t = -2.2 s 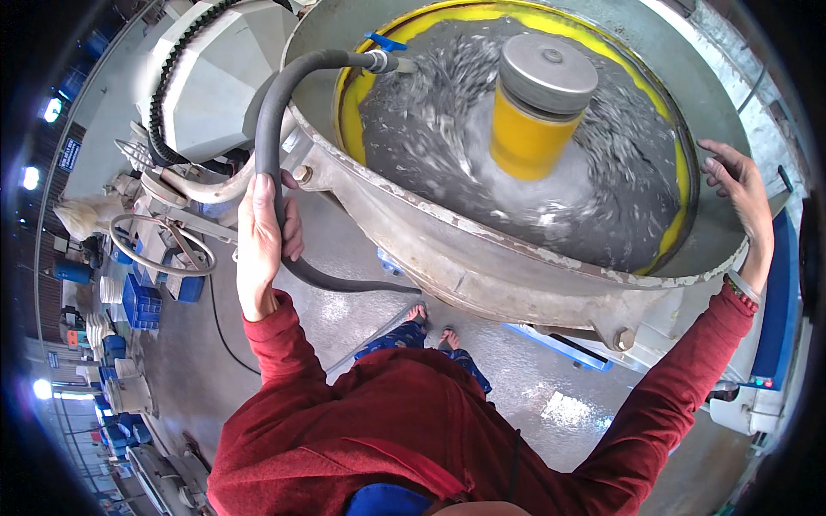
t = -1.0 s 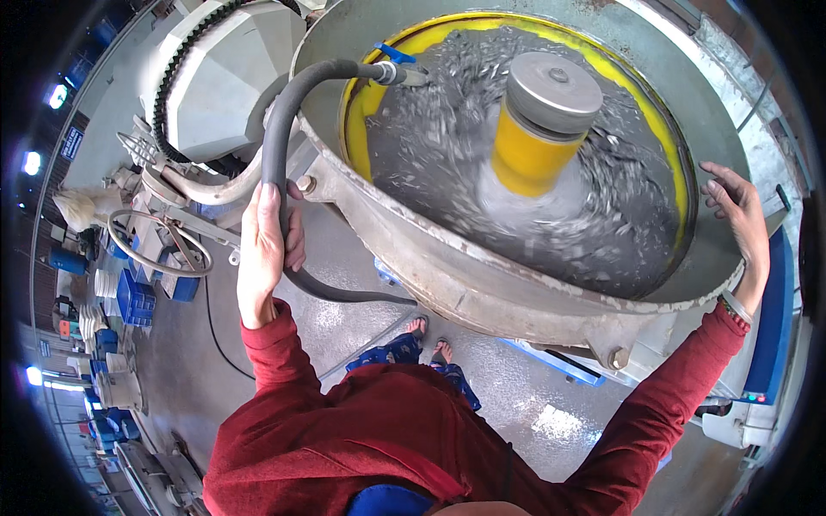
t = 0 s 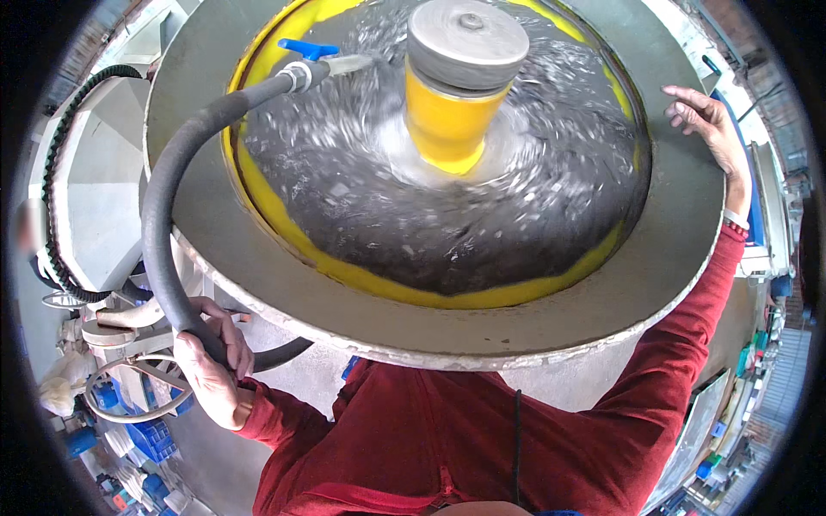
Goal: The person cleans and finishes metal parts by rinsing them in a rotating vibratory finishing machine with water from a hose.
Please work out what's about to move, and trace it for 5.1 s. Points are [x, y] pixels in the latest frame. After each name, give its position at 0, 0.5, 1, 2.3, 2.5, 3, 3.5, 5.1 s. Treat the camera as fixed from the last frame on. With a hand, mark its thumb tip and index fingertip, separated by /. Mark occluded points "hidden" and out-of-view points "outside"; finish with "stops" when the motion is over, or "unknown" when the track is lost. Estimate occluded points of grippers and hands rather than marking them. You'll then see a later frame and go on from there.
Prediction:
dark grey water hose with blue valve: [156, 232] [167, 249] [165, 265] [148, 235] [149, 235] [163, 261] [161, 263] hidden
left hand: [171, 334]/[211, 303] [179, 316]/[214, 302] [175, 322]/[212, 306] [164, 325]/[202, 305] [165, 322]/[202, 302] stops
right hand: [677, 106]/[663, 89] [675, 96]/[661, 81] [671, 96]/[658, 80] [667, 97]/[653, 82] [668, 97]/[654, 82] [673, 92]/[658, 78] [672, 92]/[658, 75] [108, 114]/[104, 98]

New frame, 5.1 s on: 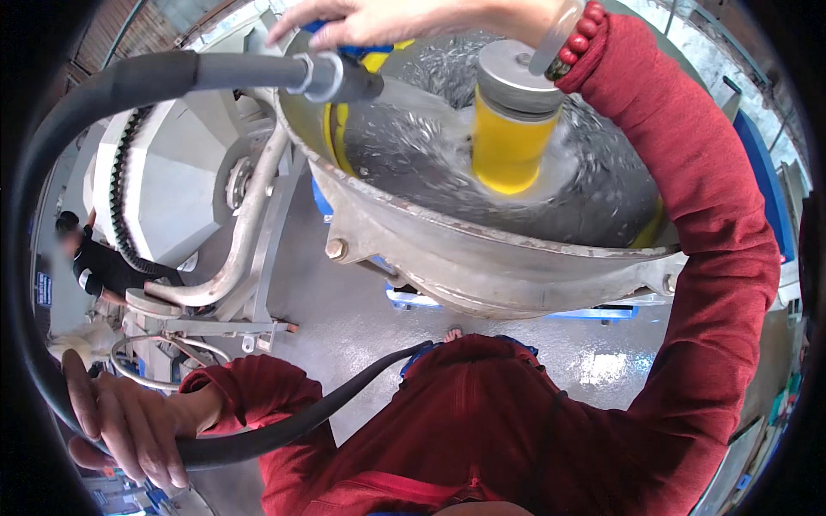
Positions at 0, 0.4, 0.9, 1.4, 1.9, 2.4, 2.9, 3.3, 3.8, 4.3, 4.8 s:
dark grey water hose with blue valve: hidden hidden [58, 181] [43, 216] [69, 158] [44, 220] [39, 207] [42, 221] hidden [46, 179] [82, 167]
right hand: [308, 52]/[282, 47] outside [695, 70]/[674, 44] [670, 117]/[656, 95] [666, 121]/[652, 101] [669, 131]/[655, 111] [667, 132]/[654, 110] [666, 133]/[653, 112] [659, 108]/[635, 71] [399, 14]/[374, 26] [403, 32]/[406, 44]

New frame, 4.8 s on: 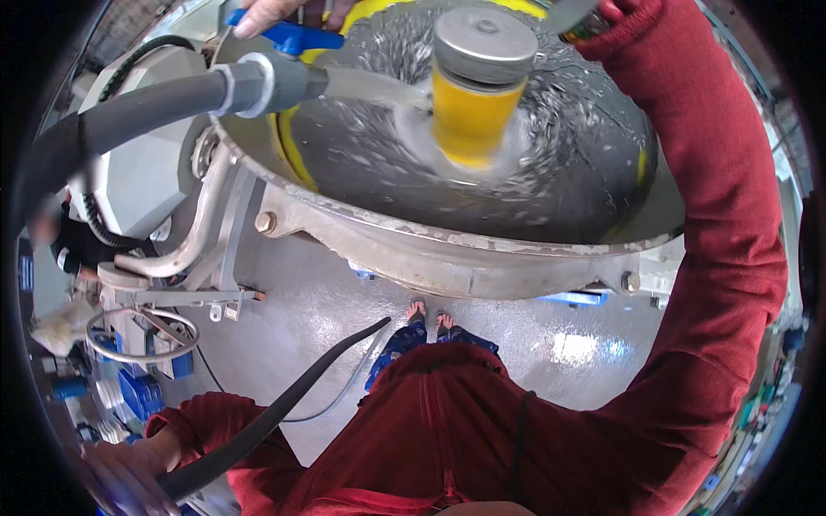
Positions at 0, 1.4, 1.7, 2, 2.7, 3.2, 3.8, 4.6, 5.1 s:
right hand: [251, 7]/[291, 13] [199, 50]/[227, 33] [207, 31]/[229, 21] [207, 27]/[225, 20] [218, 38]/[238, 27] [233, 34]/[258, 23] [263, 23]/[288, 14] [252, 34]/[292, 16] [249, 22]/[302, 3]

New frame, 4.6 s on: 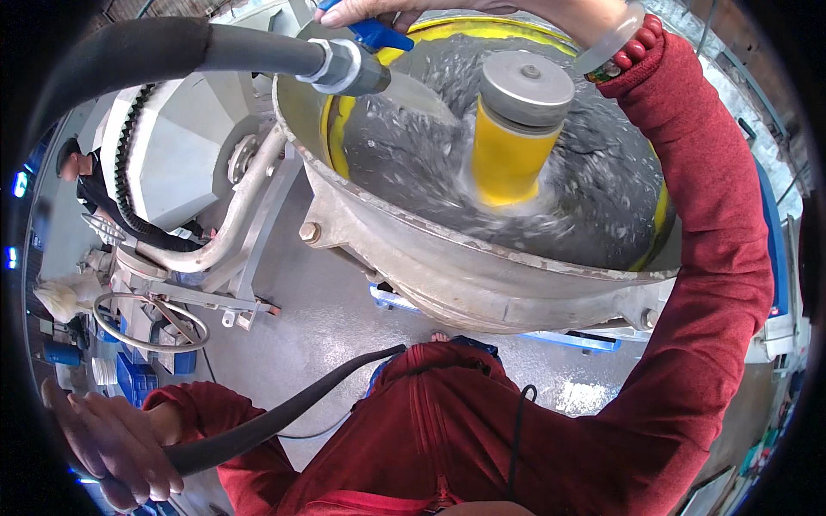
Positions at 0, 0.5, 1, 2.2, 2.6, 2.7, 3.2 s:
dark grey water hose with blue valve: hidden [104, 67] hidden [78, 301] [101, 407] [106, 389] [107, 366]
left hand: [108, 470]/[117, 459] [93, 460]/[92, 437] [92, 404]/[73, 334] [82, 314]/[84, 301] [73, 384]/[72, 381] [73, 368]/[73, 368] [66, 360]/[67, 360]
right hand: [345, 46]/[374, 38] [343, 34]/[384, 28] [313, 13]/[349, 22] [171, 46]/[201, 25] [89, 150]/[99, 131] [93, 151]/[102, 137] [167, 80]/[181, 65]

